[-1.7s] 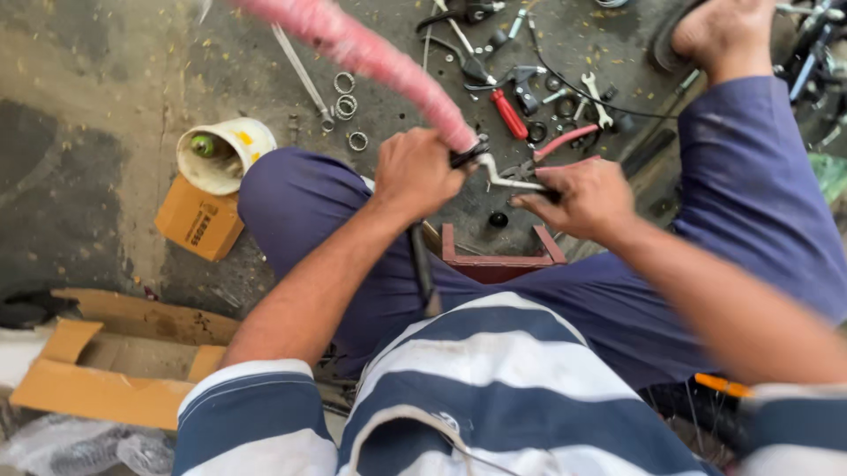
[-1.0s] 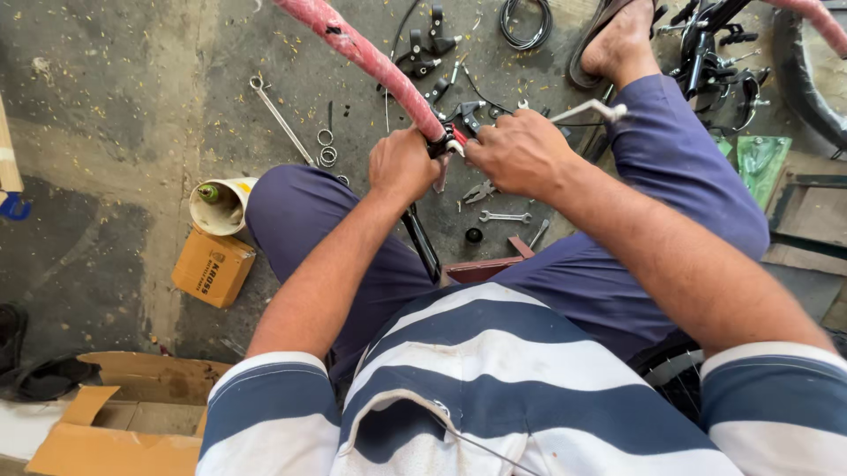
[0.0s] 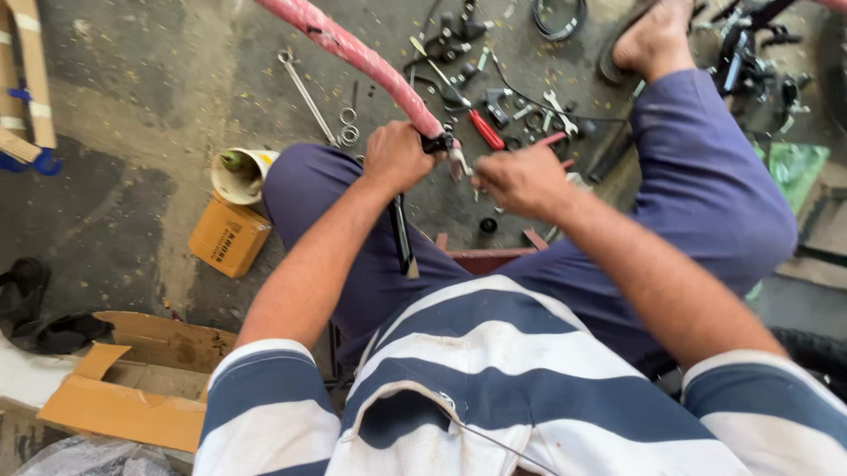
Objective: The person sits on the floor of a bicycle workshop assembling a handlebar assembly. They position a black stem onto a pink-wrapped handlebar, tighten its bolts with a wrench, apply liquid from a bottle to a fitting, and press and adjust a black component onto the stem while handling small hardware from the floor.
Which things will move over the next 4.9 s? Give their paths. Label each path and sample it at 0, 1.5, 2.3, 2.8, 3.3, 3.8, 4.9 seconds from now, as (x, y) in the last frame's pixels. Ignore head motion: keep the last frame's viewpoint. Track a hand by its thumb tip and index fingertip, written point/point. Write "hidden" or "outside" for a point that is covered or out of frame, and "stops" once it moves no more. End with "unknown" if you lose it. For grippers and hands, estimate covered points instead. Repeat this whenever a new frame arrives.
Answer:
pink-wrapped handlebar with black stem: (437, 139) (406, 115) (390, 132) (402, 107) (372, 78) (425, 90) (441, 56)
bent silver wrench: (467, 169) (498, 205) stops
black ring collar: hidden (584, 129) (544, 141) (515, 105) (797, 209) hidden (583, 184)
left hand: (445, 155)/(436, 144) (422, 133)/(407, 127) (415, 134)/(382, 116) (424, 92)/(436, 116) (396, 84)/(392, 90) (443, 93)/(433, 91) (455, 68)/(421, 50)
right hand: (473, 186)/(492, 180) (509, 180)/(516, 168) (525, 143)/(536, 135) (500, 117)/(503, 104) (734, 186)/(759, 176) (522, 170)/(529, 162) (572, 206)/(583, 168)

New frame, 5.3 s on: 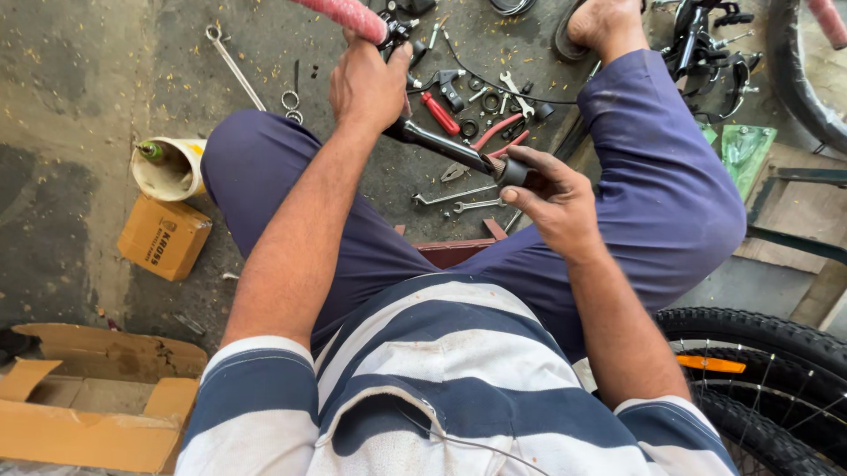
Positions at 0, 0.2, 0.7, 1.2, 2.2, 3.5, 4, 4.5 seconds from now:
pink-wrapped handlebar with black stem: (393, 33) (390, 34) (398, 43) (436, 72) (391, 56) (400, 154) (401, 154) (388, 155)
black ring collar: (513, 173) (503, 172) (477, 165) (473, 183) (443, 150) (413, 196) (419, 208) (412, 208)
left hand: (406, 48)/(362, 32) (406, 48)/(363, 36) (410, 55)/(375, 48) (446, 80)/(404, 67) (406, 63)/(389, 54) (417, 163)/(382, 117) (420, 158)/(377, 118) (404, 148)/(364, 113)
right hand: (503, 194)/(513, 149) (496, 197)/(507, 150) (472, 187)/(478, 148) (464, 209)/(475, 176) (474, 175)/(485, 157) (442, 222)/(447, 193) (506, 133)/(526, 108) (603, 83)/(608, 78)

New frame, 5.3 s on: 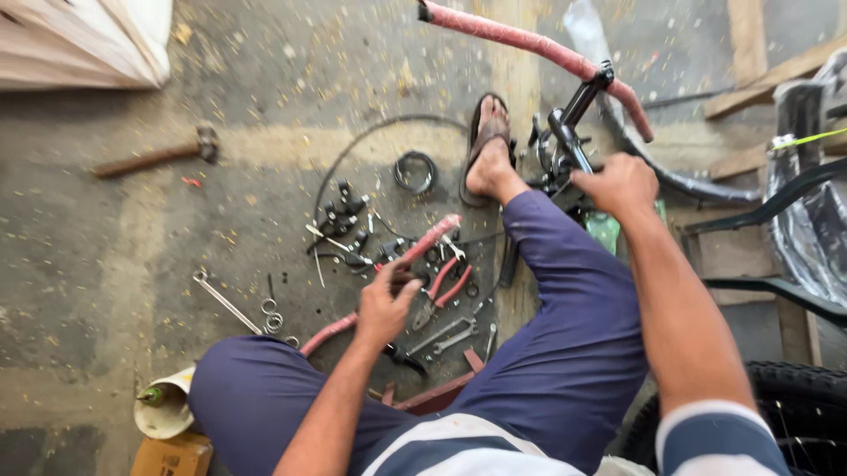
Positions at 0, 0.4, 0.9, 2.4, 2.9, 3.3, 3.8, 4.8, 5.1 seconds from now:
pink-wrapped handlebar with black stem: (388, 280) (369, 305) stops
pink-wrapped handlebar with black stem: (605, 75) (384, 203) (254, 285) (294, 359) (290, 335) (278, 350) (296, 326) (286, 321) (295, 323)
black ring collar: hidden hidden (448, 326) (469, 429) (481, 475) (486, 431) (453, 403) (428, 340) (450, 335)
left hand: (417, 282)/(407, 260) (420, 229)/(410, 205) (305, 290)/(301, 289) (348, 361)/(342, 366) (350, 347)/(344, 348) (338, 351)/(335, 352) (338, 328)/(340, 339) (325, 315)/(326, 324) (329, 315)/(329, 322)
right hand: (569, 177)/(602, 178) (489, 302)/(508, 270) (452, 327)/(438, 293) (458, 443)/(437, 400) outside/(439, 395) (473, 436)/(459, 387) (450, 432)/(431, 373) (435, 357)/(439, 330) (436, 360)/(446, 337)

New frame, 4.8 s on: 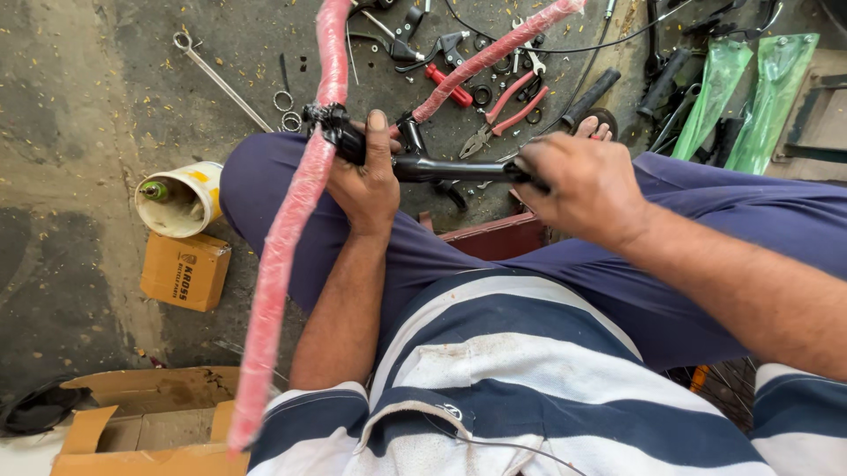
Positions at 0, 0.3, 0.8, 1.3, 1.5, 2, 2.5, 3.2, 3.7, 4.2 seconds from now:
pink-wrapped handlebar with black stem: (326, 120) (337, 125) (353, 143) (343, 107) (343, 99) (434, 117) (383, 146) (407, 123) (358, 94) (296, 104)
black ring collar: (529, 171) (556, 169) (541, 188) (502, 189) (484, 199) (519, 129) hidden hidden hidden (478, 155)
red-handled pliers: (498, 120) (498, 120) (498, 120) (498, 120) (498, 120) (498, 120) (514, 104) (596, 8) hidden hidden
left hand: (378, 120)/(375, 133) (383, 121)/(379, 131) (401, 131)/(386, 138) (378, 91)/(341, 68) (413, 82)/(360, 39) (478, 88)/(460, 28) (438, 120)/(388, 53) (464, 112)/(395, 16) (417, 49)/(405, 25) (317, 40)/(316, 31)
right hand: (515, 192)/(527, 160) (516, 196)/(526, 170) (517, 209)/(528, 183) (490, 214)/(514, 198) (469, 222)/(488, 195) (499, 141)/(493, 113) (488, 120)/(478, 97) (545, 33)/(546, 33) (527, 115)/(530, 108) (450, 171)/(455, 151)

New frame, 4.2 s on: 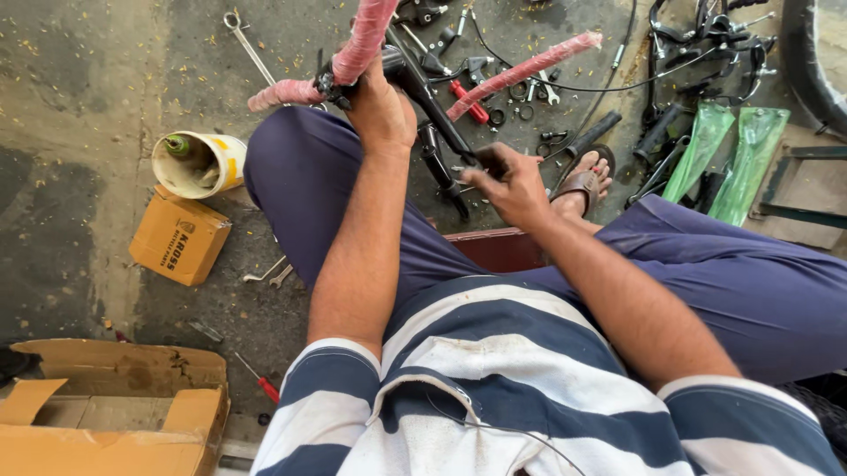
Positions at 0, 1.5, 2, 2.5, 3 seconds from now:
pink-wrapped handlebar with black stem: (333, 85) (337, 60) (347, 60) (369, 70) (346, 66)
black ring collar: (491, 163) (479, 163) (470, 162) (438, 134) (416, 132)
left hand: (366, 30)/(364, 24) (387, 18)/(380, 12) (394, 26)/(385, 23) (417, 52)/(403, 59) (390, 52)/(384, 55)
right hand: (463, 172)/(469, 157) (472, 178)/(482, 146) (473, 168)/(475, 145) (486, 148)/(459, 154) (468, 178)/(452, 187)

